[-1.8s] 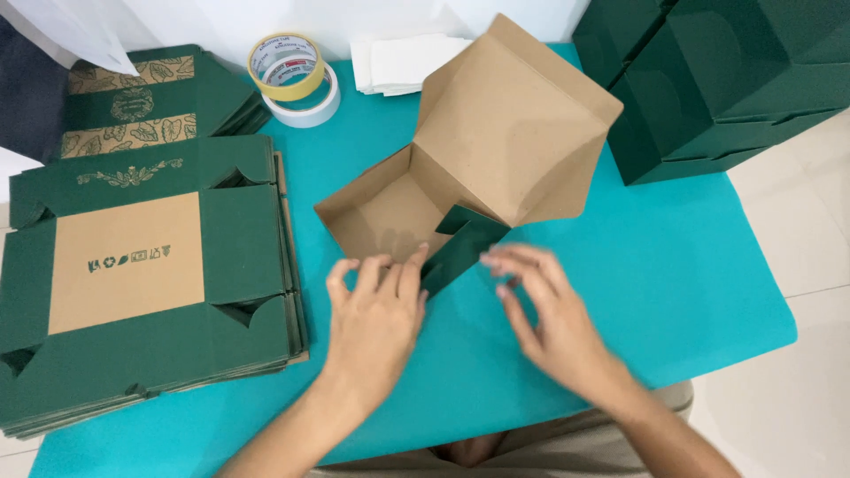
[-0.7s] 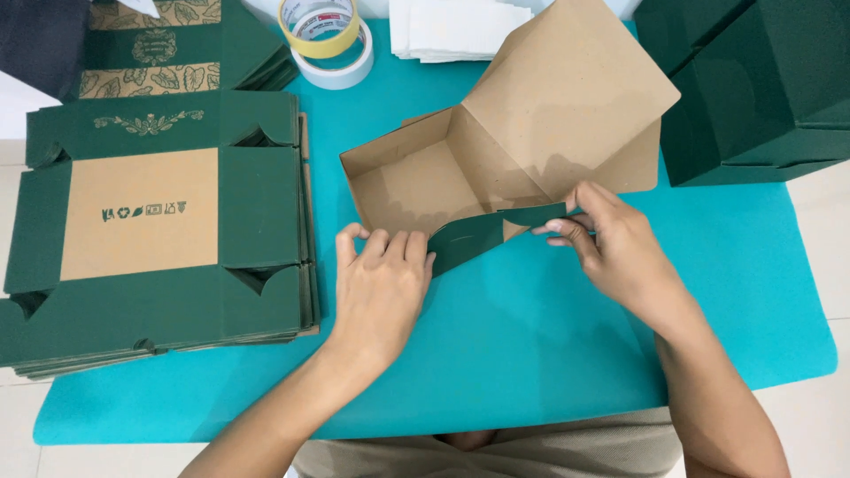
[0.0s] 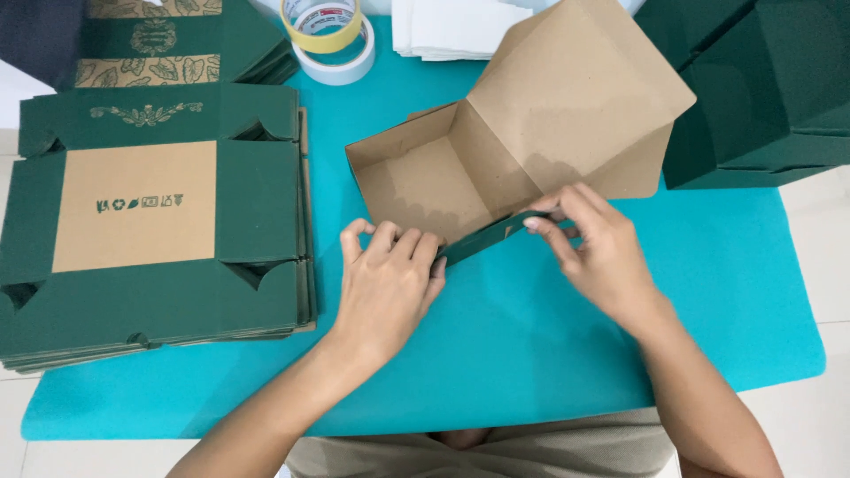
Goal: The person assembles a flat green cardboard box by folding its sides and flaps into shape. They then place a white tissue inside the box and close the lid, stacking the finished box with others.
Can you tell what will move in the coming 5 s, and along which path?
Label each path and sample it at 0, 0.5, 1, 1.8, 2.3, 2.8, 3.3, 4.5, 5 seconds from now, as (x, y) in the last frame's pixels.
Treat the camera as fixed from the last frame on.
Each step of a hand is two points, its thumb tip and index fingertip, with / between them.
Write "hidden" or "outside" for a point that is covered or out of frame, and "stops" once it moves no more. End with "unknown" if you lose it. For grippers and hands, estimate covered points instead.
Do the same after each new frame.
green cardboard box with leaf-patterned lid: (478, 166) (486, 165) (487, 162) (494, 166) stops
left hand: (441, 258)/(431, 252) (452, 267)/(453, 255) (455, 268)/(452, 257) (453, 266)/(445, 261) (441, 265)/(428, 254) (443, 266)/(430, 257) (454, 267)/(446, 243) (437, 240)/(413, 248) (438, 244)/(417, 252)
right hand: (529, 222)/(533, 210) (522, 213)/(526, 211) (514, 224)/(512, 218) (517, 238)/(494, 237) (512, 239)/(507, 245) (499, 250)/(494, 255) (494, 240)/(491, 242) (501, 235)/(501, 240) (496, 245)/(496, 242)

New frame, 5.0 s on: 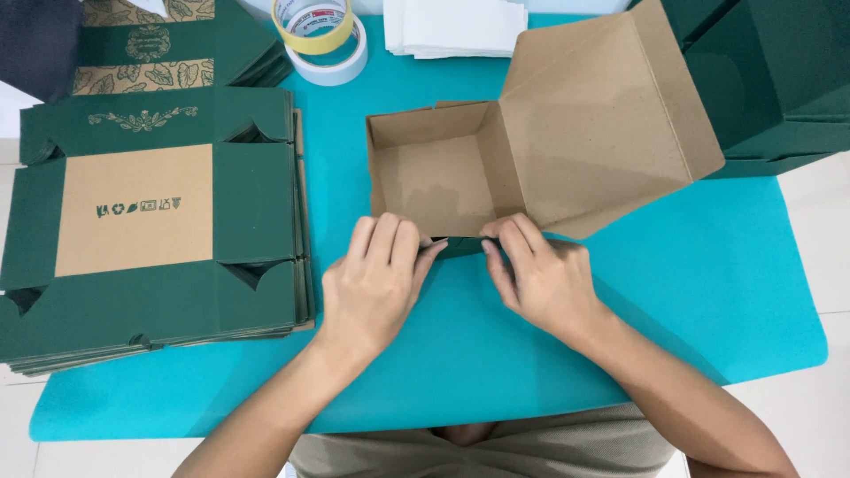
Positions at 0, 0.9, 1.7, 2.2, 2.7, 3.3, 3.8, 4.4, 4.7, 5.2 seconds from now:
green cardboard box with leaf-patterned lid: (489, 166) (492, 170) (497, 168) (491, 166) (450, 203) (450, 206) (454, 192) stops
left hand: (433, 242)/(412, 250) (441, 242)/(414, 252) (466, 298)/(451, 207) (474, 293)/(451, 202) (376, 184)/(345, 154) (379, 212)/(349, 153) (376, 206)/(359, 146) (371, 206)/(361, 167) (371, 210)/(367, 172) (372, 210)/(366, 173)
right hand: (491, 242)/(491, 239) (476, 244)/(479, 244) (478, 247)/(472, 250) (481, 244)/(471, 249) (547, 212)/(517, 226) (560, 147)/(550, 119) (468, 66)/(459, 34) (463, 60)/(447, 35) (461, 60)/(452, 36) (466, 48)/(456, 43)

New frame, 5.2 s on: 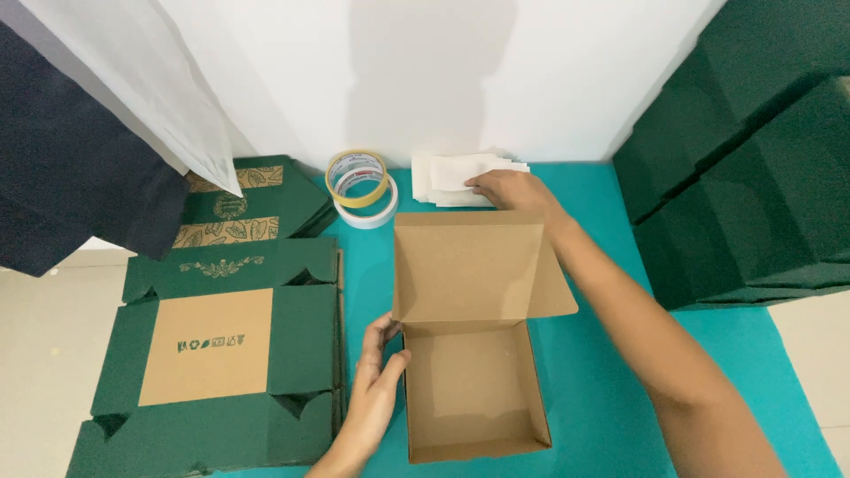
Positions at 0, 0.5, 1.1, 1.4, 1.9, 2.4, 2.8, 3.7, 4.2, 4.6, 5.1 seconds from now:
green cardboard box with leaf-patterned lid: (471, 345) (471, 345) (471, 345) (471, 345) (471, 345) (475, 351) (478, 378) (476, 385) stops
white folded tissue: (467, 173) (511, 140) (489, 348) (471, 374) (468, 383) (468, 383) (468, 383) hidden hidden hidden hidden
left hand: (402, 348)/(396, 311) (401, 348)/(398, 308) (381, 341)/(383, 299) (378, 341)/(379, 300) (342, 321)/(355, 291) (387, 295)/(392, 263) (386, 364)/(394, 325) (393, 428)/(402, 388) (395, 436)/(408, 390) (398, 436)/(411, 389) (399, 455)/(414, 396)
right hand: (480, 192)/(471, 185) (524, 155)/(525, 149) (534, 380)/(521, 372) (492, 397)/(489, 403) (489, 414)/(474, 397) (562, 300)/(569, 243) (570, 351)/(583, 304) (559, 424)/(551, 404) (561, 430)/(558, 407) (561, 432)/(561, 405) (577, 467)/(559, 402)

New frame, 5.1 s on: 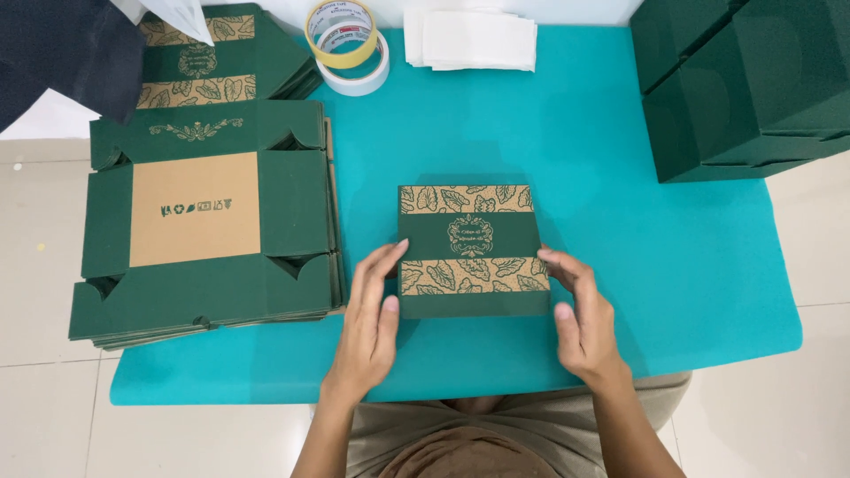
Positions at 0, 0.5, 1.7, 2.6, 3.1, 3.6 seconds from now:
green cardboard box with leaf-patterned lid: (471, 248) (472, 243) (469, 243) (465, 244) (454, 248) (517, 214)
left hand: (391, 295)/(406, 246) (422, 304)/(426, 265) (442, 238)/(431, 184) (459, 229)/(444, 174) unknown
right hand: (563, 305)/(549, 256) (527, 298)/(530, 263) (512, 240)/(520, 179) (484, 239)/(486, 185) (518, 315)/(527, 272) (602, 306)/(625, 249)

